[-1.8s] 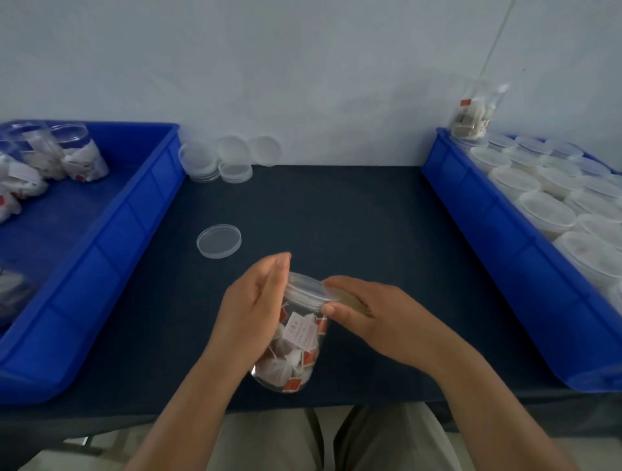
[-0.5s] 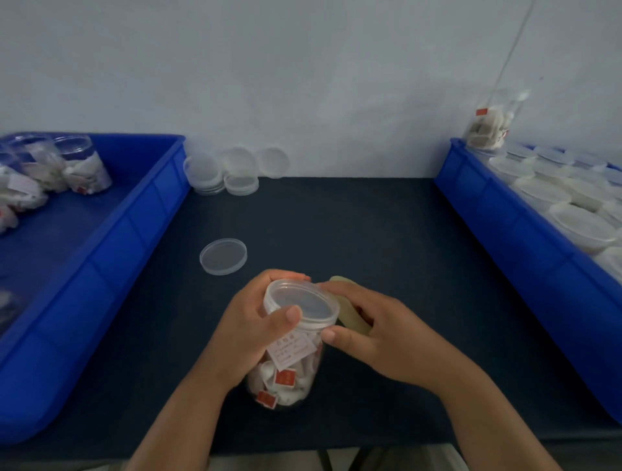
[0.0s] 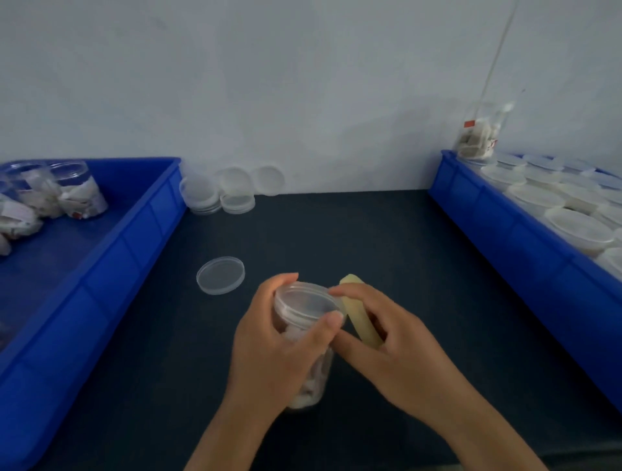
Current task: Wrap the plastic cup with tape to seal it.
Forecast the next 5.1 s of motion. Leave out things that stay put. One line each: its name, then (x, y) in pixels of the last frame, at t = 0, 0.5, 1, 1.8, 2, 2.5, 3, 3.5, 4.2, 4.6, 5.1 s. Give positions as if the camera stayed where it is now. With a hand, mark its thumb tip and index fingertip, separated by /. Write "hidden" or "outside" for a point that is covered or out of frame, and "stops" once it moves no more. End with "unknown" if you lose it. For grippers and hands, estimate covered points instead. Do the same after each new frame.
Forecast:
clear plastic cup of tea bags: (307, 348) (296, 347) (312, 339) (315, 340) (312, 327) (306, 328) (299, 337) (308, 328) (296, 317) stops
roll of yellowish tape: (362, 313) (367, 312) (372, 312) (370, 311) (366, 301) (363, 311) (367, 316) (369, 319) (409, 309) (405, 303) (411, 287)
left hand: (341, 328)/(304, 277) (310, 318)/(292, 268) (335, 333)/(301, 271) (320, 297)/(319, 277) (297, 286)/(298, 257) (323, 312)/(303, 266) (300, 290)/(298, 258) (343, 329)/(303, 287) (336, 323)/(290, 283) (333, 322)/(288, 285) (296, 296)/(268, 262)

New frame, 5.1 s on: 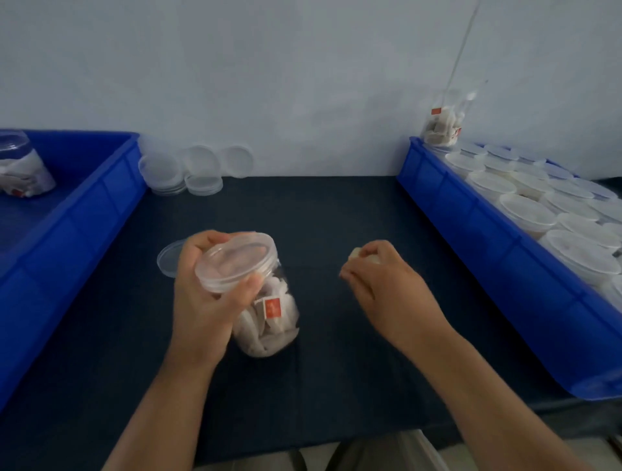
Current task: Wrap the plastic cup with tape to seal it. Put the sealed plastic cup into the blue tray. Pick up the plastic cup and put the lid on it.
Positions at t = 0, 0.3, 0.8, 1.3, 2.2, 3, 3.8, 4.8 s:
clear plastic cup of tea bags: (253, 296) (263, 308) (273, 331) (274, 341) (278, 339) (479, 144) hidden hidden
roll of yellowish tape: (375, 268) (364, 312) (358, 315) stops
left hand: (256, 275)/(228, 241) (268, 283)/(244, 247) (292, 308)/(265, 239) (277, 297)/(268, 239) (224, 258)/(264, 284) (252, 271)/(257, 286) (262, 267)/(262, 296) outside
right hand: (346, 275)/(341, 278) (321, 339)/(311, 330) (285, 316)/(289, 252) (297, 329)/(272, 277) (259, 353)/(267, 272) (474, 98)/(508, 100) (463, 84)/(448, 98) (229, 348)/(263, 366)

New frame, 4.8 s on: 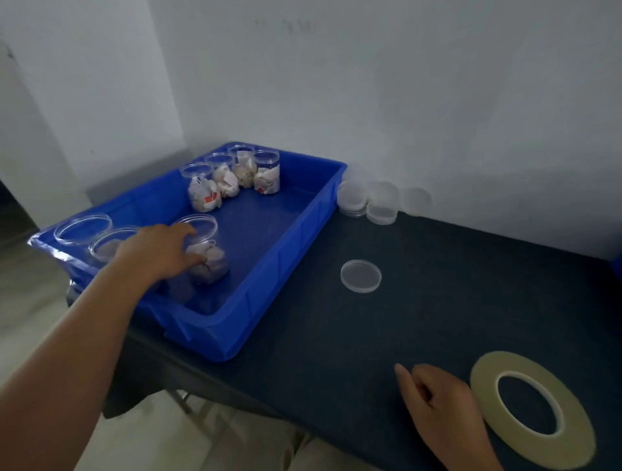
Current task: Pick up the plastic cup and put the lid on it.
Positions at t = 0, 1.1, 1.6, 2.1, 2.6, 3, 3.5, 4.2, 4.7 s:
clear plastic cup of tea bags: (203, 251) (424, 352) (422, 347) (422, 349) (429, 355) (431, 354) (433, 354) (425, 358) (417, 360)
clear round plastic lid: (361, 276) (361, 276) (363, 267) (404, 315) (442, 336) (437, 331) (436, 330) (440, 341) (432, 347)
left hand: (208, 255)/(192, 236) (420, 321)/(411, 279) (367, 295)/(358, 245) (382, 347)/(412, 300) (458, 379)/(475, 312) (473, 371)/(454, 323) (474, 352)/(448, 316) (479, 382)/(491, 335) (455, 387)/(471, 363)
right hand: (398, 373)/(429, 405) (386, 386)/(433, 327) (383, 379)/(435, 324) (384, 382)/(434, 325) (386, 377)/(437, 322) (385, 376)/(421, 320) (387, 371)/(412, 328) (383, 376)/(420, 328) (385, 378)/(418, 329)

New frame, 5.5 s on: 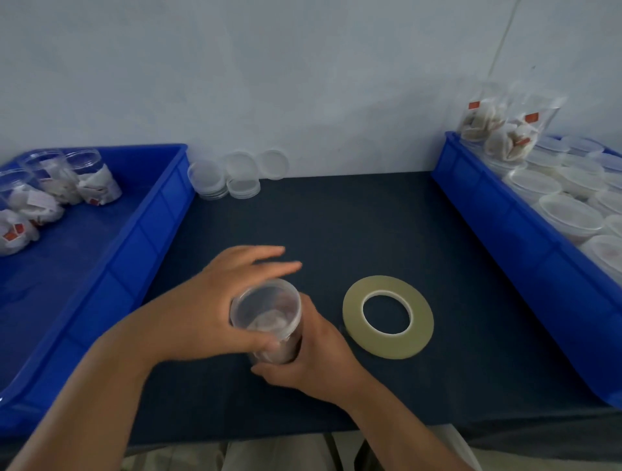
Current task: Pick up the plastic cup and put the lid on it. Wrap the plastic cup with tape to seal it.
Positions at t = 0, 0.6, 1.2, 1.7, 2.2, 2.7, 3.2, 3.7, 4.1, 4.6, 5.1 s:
roll of yellowish tape: (388, 316) (388, 316) (388, 316) (388, 316) (387, 313) (388, 335) (363, 353) (352, 339) (351, 327) stops
clear plastic cup of tea bags: (270, 324) (282, 319) (278, 318) (277, 322) (273, 320) (270, 320) (270, 320) (273, 327) (284, 349) (290, 347) (290, 346)
clear round plastic lid: (265, 308) (277, 307) (275, 305) (272, 306) (270, 304) (270, 308) (270, 308) (270, 306) (285, 304) (296, 305) (295, 302)
left hand: (281, 346)/(299, 269) (309, 318)/(297, 285) (314, 321)/(274, 261) (315, 337)/(270, 247) (296, 355)/(234, 280) (354, 327)/(349, 306) (343, 352)/(348, 347) (305, 330)/(238, 276) (288, 303)/(271, 276) (317, 319)/(291, 272) (318, 316)/(289, 278)
right hand: (255, 369)/(275, 295) (257, 358)/(278, 296) (254, 361)/(276, 290) (263, 376)/(302, 279) (364, 343)/(372, 328) (371, 385)/(379, 358) (369, 376)/(348, 350) (336, 341)/(329, 342) (330, 323)/(324, 330) (324, 319)/(322, 327) (324, 316)/(320, 323)

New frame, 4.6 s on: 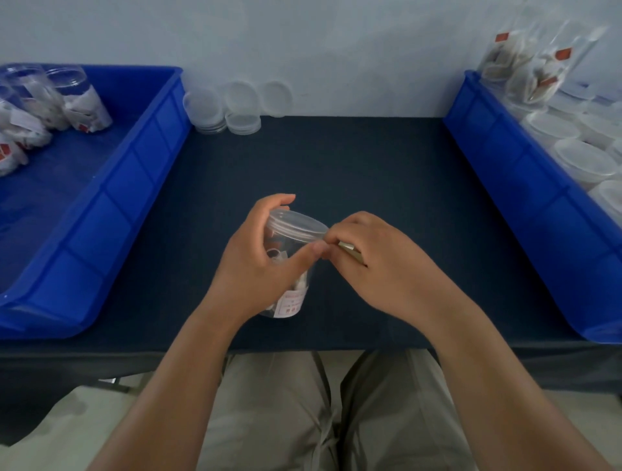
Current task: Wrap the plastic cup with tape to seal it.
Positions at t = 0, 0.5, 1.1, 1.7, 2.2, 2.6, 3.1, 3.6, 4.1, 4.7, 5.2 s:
roll of yellowish tape: (352, 253) (350, 250) (345, 253) (359, 249) (351, 264) (346, 256) (354, 256) (351, 257) (373, 246) (367, 266) (359, 273)
clear plastic cup of tea bags: (290, 264) (290, 265) (274, 267) (287, 286) (286, 283) (271, 291) (289, 284) (295, 267) (287, 282) (302, 279) (284, 283)
clear round plastic lid: (297, 225) (296, 223) (282, 225) (302, 239) (296, 240) (281, 248) (300, 249) (300, 233) (297, 239) (311, 247) (293, 245)
left hand: (318, 241)/(294, 196) (318, 239)/(291, 203) (290, 235)/(282, 208) (300, 240)/(292, 223) (316, 257)/(290, 207) (277, 237)/(276, 208) (293, 253)/(290, 212) (324, 251)/(275, 201) (284, 243)/(298, 233) (319, 274)/(308, 227) (309, 268)/(292, 215)
right hand: (324, 243)/(321, 252) (324, 242)/(320, 249) (336, 250)/(334, 226) (330, 247)/(323, 229) (324, 258)/(321, 239) (329, 266)/(319, 236) (325, 272)/(321, 233) (317, 257)/(320, 232) (356, 260)/(345, 223) (335, 266)/(326, 242) (335, 283)/(323, 246)

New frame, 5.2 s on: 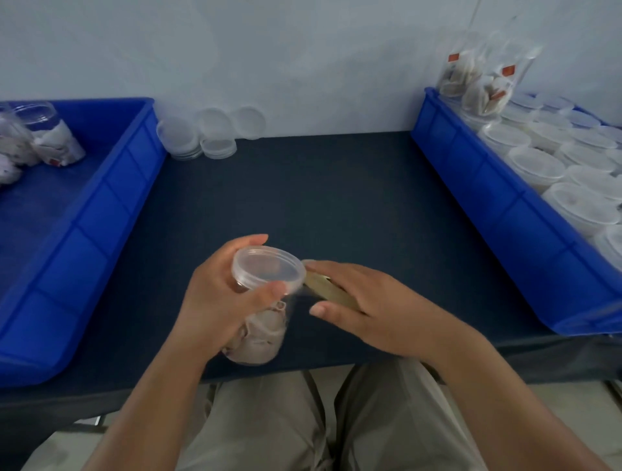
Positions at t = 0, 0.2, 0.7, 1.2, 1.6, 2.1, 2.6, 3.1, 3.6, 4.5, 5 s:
roll of yellowish tape: (334, 290) (332, 273) (331, 275) (328, 284) (366, 268) (392, 239) (366, 252) stops
clear plastic cup of tea bags: (261, 307) (260, 327) (265, 309) (260, 309) (269, 284) (272, 298) (266, 285) (273, 294) (275, 293) (345, 219) (528, 89)
clear round plastic lid: (268, 268) (270, 282) (270, 270) (259, 270) (270, 270) (274, 270) (259, 257) (271, 269) (275, 266) (363, 194) (560, 57)
left hand: (285, 289)/(267, 237) (272, 288)/(276, 250) (264, 269)/(266, 234) (291, 293)/(260, 256) (312, 287)/(268, 252) (313, 294)/(273, 255) (289, 277)/(258, 243) (271, 263)/(272, 241) (270, 267)/(274, 223) (230, 243)/(261, 244) (243, 251)/(274, 261)
right hand: (312, 301)/(300, 265) (318, 289)/(303, 261) (311, 281)/(306, 281) (310, 289)/(295, 293) (313, 273)/(302, 275) (367, 247)/(354, 242) (314, 279)/(322, 238) (296, 292)/(288, 245) (300, 288)/(294, 251) (336, 247)/(372, 171) (507, 75)/(576, 44)

